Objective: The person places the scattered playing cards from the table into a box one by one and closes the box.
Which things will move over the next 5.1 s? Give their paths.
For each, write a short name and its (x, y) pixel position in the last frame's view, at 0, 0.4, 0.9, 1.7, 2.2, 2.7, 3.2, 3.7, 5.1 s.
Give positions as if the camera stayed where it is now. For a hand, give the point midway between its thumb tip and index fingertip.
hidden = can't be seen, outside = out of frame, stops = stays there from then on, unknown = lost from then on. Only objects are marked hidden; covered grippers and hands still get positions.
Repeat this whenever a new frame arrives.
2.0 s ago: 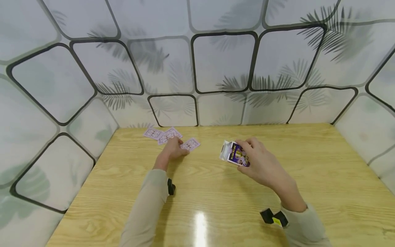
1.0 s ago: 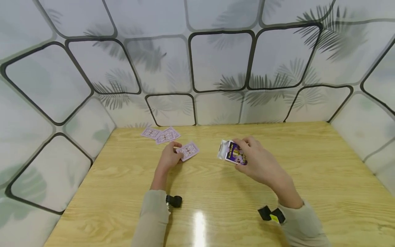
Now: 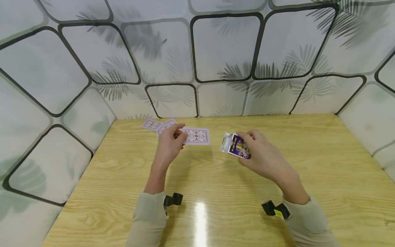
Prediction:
purple-backed playing card: (196, 136) (204, 134) (214, 140) (215, 139) (217, 140) (222, 142) (225, 142) (227, 142) hidden
left hand: (187, 128) (192, 126) (203, 131) (205, 130) (208, 131) (214, 134) (218, 136) (222, 140) (229, 150)

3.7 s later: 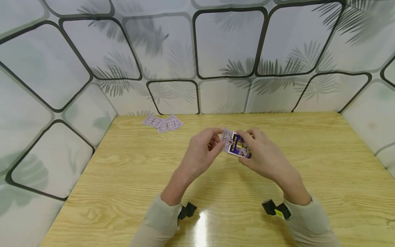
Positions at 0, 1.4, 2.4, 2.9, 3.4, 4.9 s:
purple-backed playing card: (167, 126) (167, 126) (167, 126) (167, 125) (171, 131) (181, 147)
left hand: (224, 138) (231, 147) (218, 134) (171, 131) (172, 134) (177, 142)

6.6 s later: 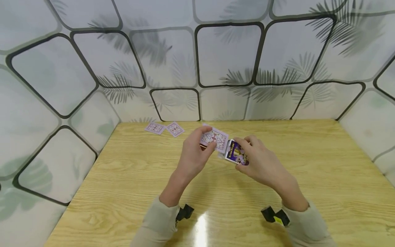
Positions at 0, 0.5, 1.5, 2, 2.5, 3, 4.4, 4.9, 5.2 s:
purple-backed playing card: (215, 139) (219, 141) (223, 144) (224, 145) (225, 146) (225, 147) (228, 147) hidden hidden
left hand: (213, 135) (218, 139) (221, 138) (217, 136) (219, 138) (221, 140) (227, 147) (231, 152) (232, 153)

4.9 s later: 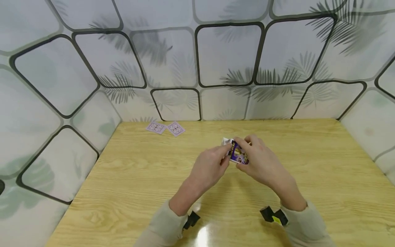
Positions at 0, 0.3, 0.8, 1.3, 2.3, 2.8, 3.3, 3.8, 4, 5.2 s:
purple-backed playing card: (176, 129) (176, 129) (176, 129) (176, 129) (177, 132) (180, 138) (185, 145) (185, 151) stops
left hand: (231, 151) (232, 153) (233, 154) (213, 136) (178, 137) (179, 140) (183, 146) (183, 151) (183, 153) (178, 151)

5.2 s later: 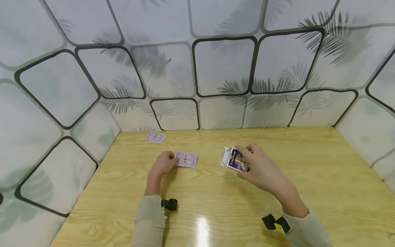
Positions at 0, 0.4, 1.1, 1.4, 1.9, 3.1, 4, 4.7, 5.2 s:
purple-backed playing card: (186, 160) (194, 149) (209, 141) (214, 146) (215, 149) (216, 152) (219, 152) (223, 155) (224, 153)
left hand: (177, 159) (185, 152) (197, 147) (201, 149) (204, 146) (208, 145) (213, 146) (221, 150) (224, 154)

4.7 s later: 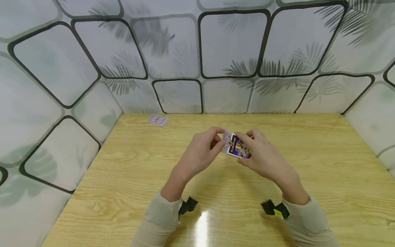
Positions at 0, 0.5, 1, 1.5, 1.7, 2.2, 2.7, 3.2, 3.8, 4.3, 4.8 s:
purple-backed playing card: (158, 120) (158, 120) (158, 120) (158, 120) (158, 120) (158, 120) (158, 120) (162, 121) (181, 132) (181, 135) (179, 138)
left hand: (225, 137) (228, 140) (229, 144) (234, 149) (235, 148) (228, 142) (175, 126) (169, 130) (183, 135) (180, 134) (177, 138)

